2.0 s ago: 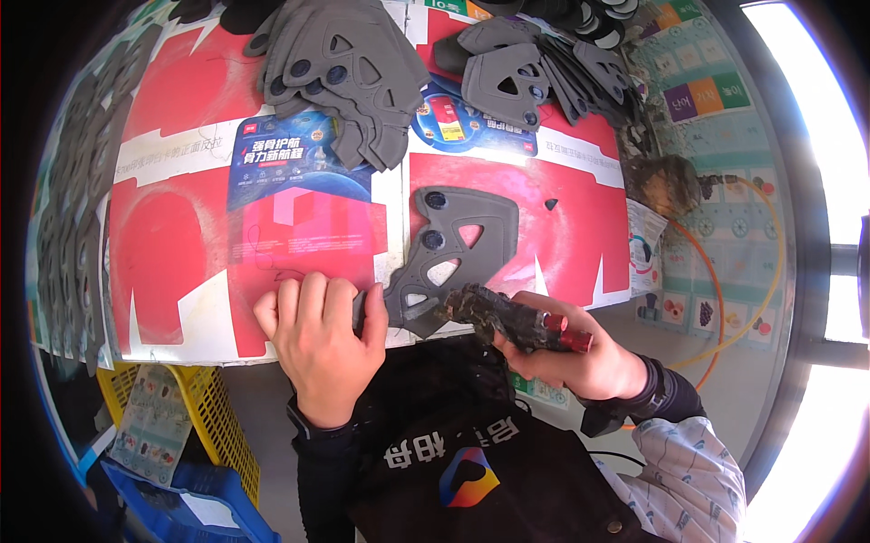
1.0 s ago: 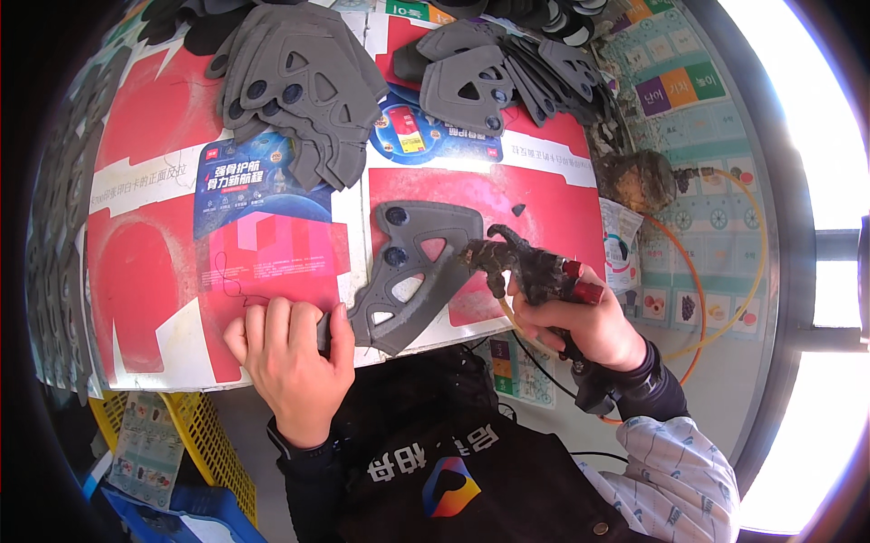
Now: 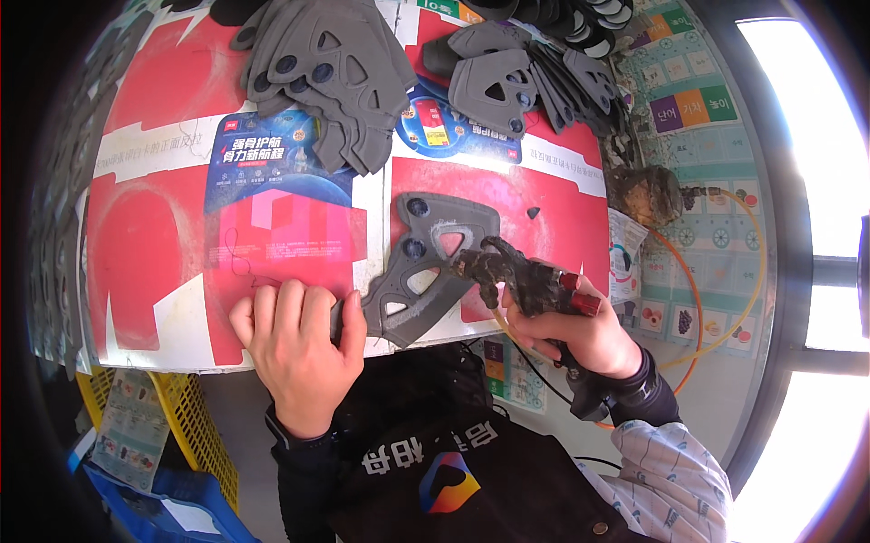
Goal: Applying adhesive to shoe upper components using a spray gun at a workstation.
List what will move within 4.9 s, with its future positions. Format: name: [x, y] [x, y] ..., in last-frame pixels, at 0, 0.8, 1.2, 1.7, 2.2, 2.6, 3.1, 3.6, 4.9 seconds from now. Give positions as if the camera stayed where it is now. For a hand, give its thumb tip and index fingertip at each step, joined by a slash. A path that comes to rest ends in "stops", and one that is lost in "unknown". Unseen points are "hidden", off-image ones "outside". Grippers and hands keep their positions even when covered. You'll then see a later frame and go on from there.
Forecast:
black spray gun with red knobs: [530, 282] [499, 307] [503, 318] [480, 328] [599, 267] [613, 271] [636, 303] [626, 305] [513, 315]
gray shoe upper panel with cutouts: hidden [434, 264] [432, 264] [428, 256] [107, 144] hidden hidden hidden hidden
gray shoe upper panel with cutouts: [344, 65] [344, 65] [344, 65] [344, 65] [344, 65] [344, 65] [339, 62] [463, 248] [442, 247]
right hand: [519, 325]/[508, 304] [492, 351]/[470, 319] [497, 366]/[474, 322] [482, 372]/[459, 317] [607, 314]/[572, 265] [610, 319]/[589, 287] [625, 341]/[608, 306] [616, 352]/[592, 307] [505, 360]/[483, 313]

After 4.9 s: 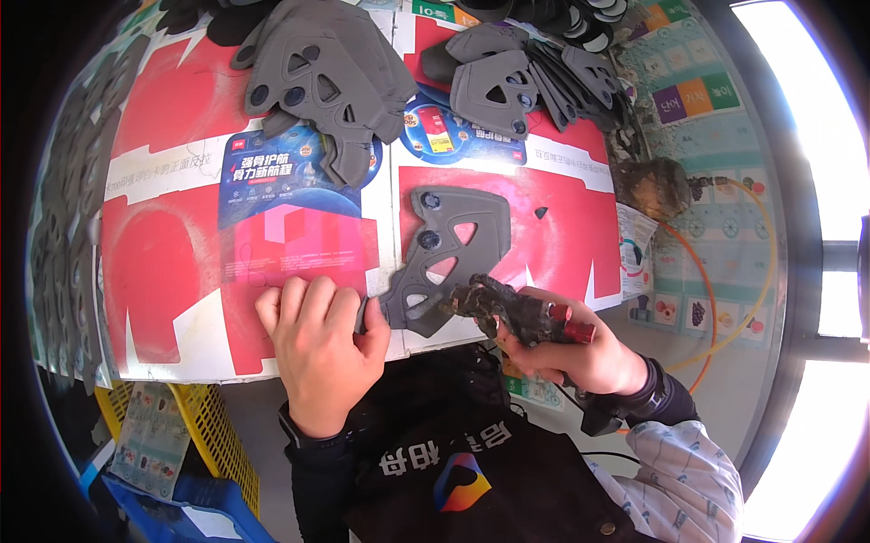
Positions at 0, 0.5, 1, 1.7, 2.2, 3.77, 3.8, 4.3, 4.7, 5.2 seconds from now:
black spray gun with red knobs: [523, 315] [549, 286] [564, 253] [545, 255] [542, 275] [540, 312] [542, 304] [604, 286] [612, 293] [613, 300]
gray shoe upper panel with cutouts: [450, 252] [453, 251] [451, 251] [444, 252] [443, 254] [423, 262] [417, 273] hidden hidden hidden
gray shoe upper panel with cutouts: [324, 81] [324, 81] [324, 81] [324, 81] [324, 81] [324, 81] [324, 81] [324, 81] [314, 79] [306, 70]
left hand: [365, 304]/[349, 317] [366, 303]/[347, 320] [366, 304]/[347, 322] [368, 303]/[349, 321] [368, 302]/[349, 318] [365, 305]/[356, 302] [362, 306]/[354, 299] [61, 224]/[50, 240] [369, 164]/[307, 144] [235, 152]/[233, 124]
right hand: [517, 359]/[494, 315] [538, 331]/[521, 303] [551, 290]/[540, 273] [534, 298]/[521, 281] [534, 321]/[520, 294] [536, 371]/[500, 318] [550, 364]/[511, 312] [602, 332]/[576, 288] [603, 339]/[582, 307] [605, 339]/[586, 308]

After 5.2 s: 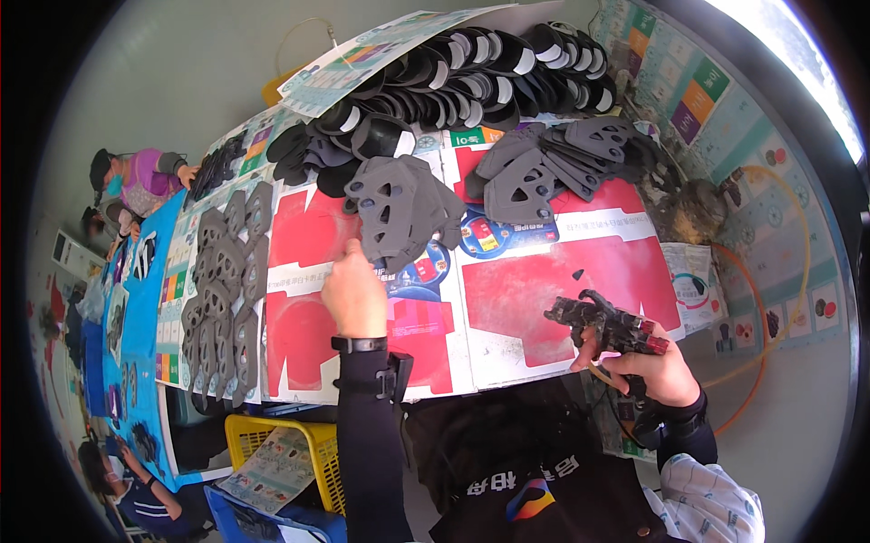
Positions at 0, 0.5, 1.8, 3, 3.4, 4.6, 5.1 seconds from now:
black spray gun with red knobs: [613, 326] [648, 317] [527, 375] [529, 369] [548, 352] [557, 296] [543, 310]
gray shoe upper panel with cutouts: [390, 210] [507, 286] [488, 321] [486, 320] hidden [486, 319] [483, 321]
left hand: [357, 266]/[353, 249] [439, 335]/[442, 328] [444, 359]/[441, 357] [445, 359]/[442, 357] unknown
right hand: [610, 359]/[591, 336] [642, 367]/[612, 324] [527, 407]/[510, 384] [527, 401]/[520, 382] [542, 387]/[534, 366] [554, 328]/[547, 317] [539, 344]/[530, 331]

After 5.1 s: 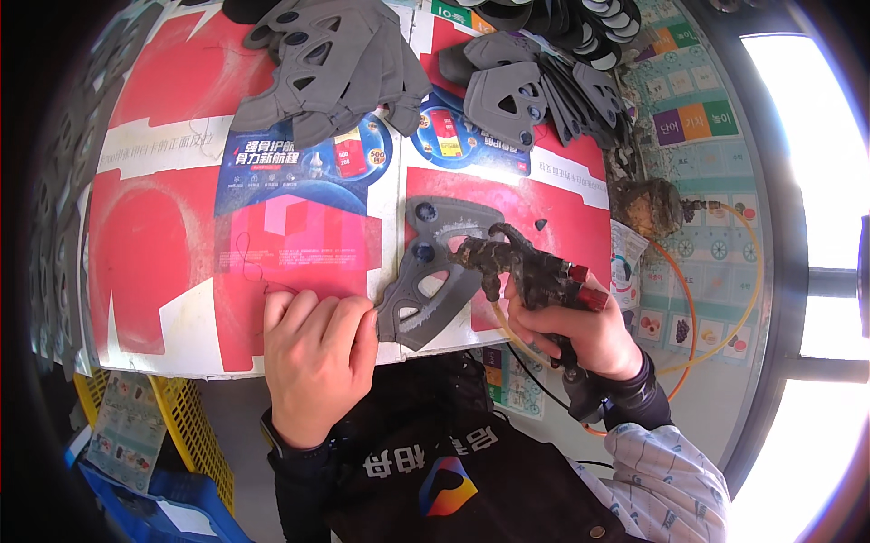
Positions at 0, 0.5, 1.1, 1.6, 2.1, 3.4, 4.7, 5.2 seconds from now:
black spray gun with red knobs: [538, 274] [535, 294] [512, 320] [503, 324] [573, 282] [562, 251] stops
gray shoe upper panel with cutouts: [440, 266] [441, 267] [442, 266] [442, 266] [445, 265] [411, 331] [389, 317] [393, 318]
left hand: [363, 313]/[360, 311] [365, 310]/[360, 308] [364, 313]/[359, 311] [364, 313]/[362, 311] [351, 318]/[358, 297] [263, 474]/[229, 454] [236, 394]/[219, 363] [243, 393]/[227, 364]
right hand: [521, 318]/[509, 296] [521, 337]/[509, 313] [501, 368]/[486, 341] [494, 371]/[472, 339] [556, 313]/[568, 268] [503, 336]/[480, 314] [504, 338]/[473, 329] [499, 338]/[475, 312]

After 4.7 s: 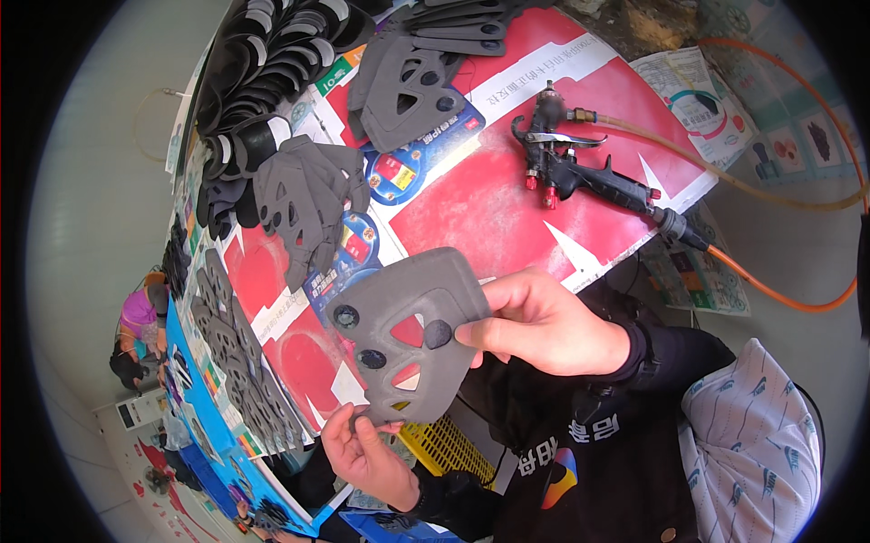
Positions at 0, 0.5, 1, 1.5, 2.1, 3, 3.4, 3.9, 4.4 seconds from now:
gray shoe upper panel with cutouts: [406, 348] [415, 344] [417, 330] [419, 326] [409, 343] [454, 355] [452, 344] [473, 384] [462, 386]
left hand: [356, 421]/[343, 408] [365, 419]/[350, 406] [359, 417]/[346, 402] [379, 391]/[379, 377] [363, 423]/[354, 418] [376, 458]/[368, 453] [374, 448]/[364, 443] [337, 421]/[330, 419] [304, 377]/[294, 369]
right hand: [463, 338]/[436, 341] [460, 340]/[437, 325] [455, 327]/[442, 329] [445, 327]/[443, 343] [468, 316]/[444, 323] [476, 302]/[445, 323] [477, 304]/[446, 320] [489, 385]/[471, 381] [505, 411]/[493, 403]

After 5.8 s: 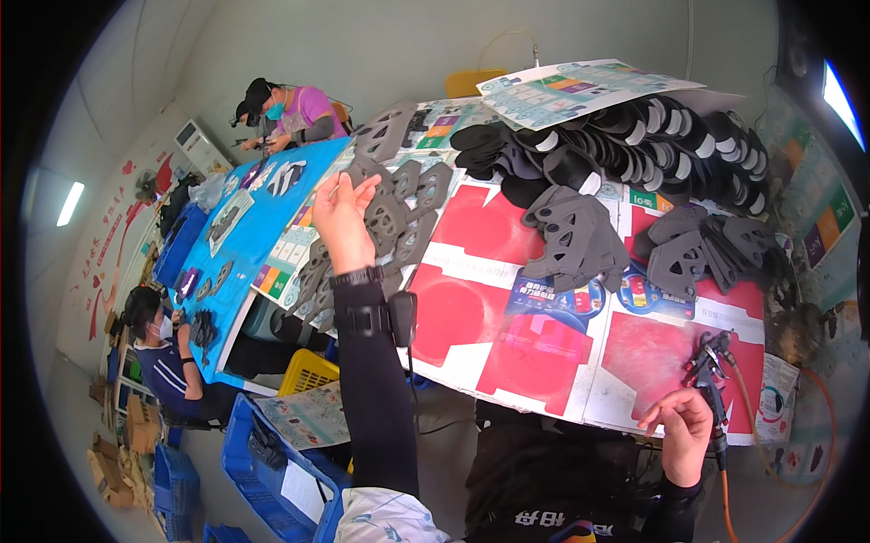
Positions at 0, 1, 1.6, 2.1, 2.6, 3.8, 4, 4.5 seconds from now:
black spray gun with red knobs: [708, 375] [712, 366] [739, 368] [674, 425] [644, 431] [675, 414] [682, 403] [696, 385]
gray shoe upper panel with cutouts: [567, 238] [569, 239] [640, 318] [620, 363] stops
left hand: [345, 175]/[345, 172] [550, 301]/[525, 284] [580, 333]/[578, 341] [568, 395]/[558, 391] stops
right hand: [667, 407]/[665, 405] [707, 394]/[716, 366] [732, 405]/[736, 366] [654, 447]/[651, 426] [626, 443]/[626, 430] [651, 433]/[650, 413] [661, 422]/[659, 409] [674, 401]/[671, 392]

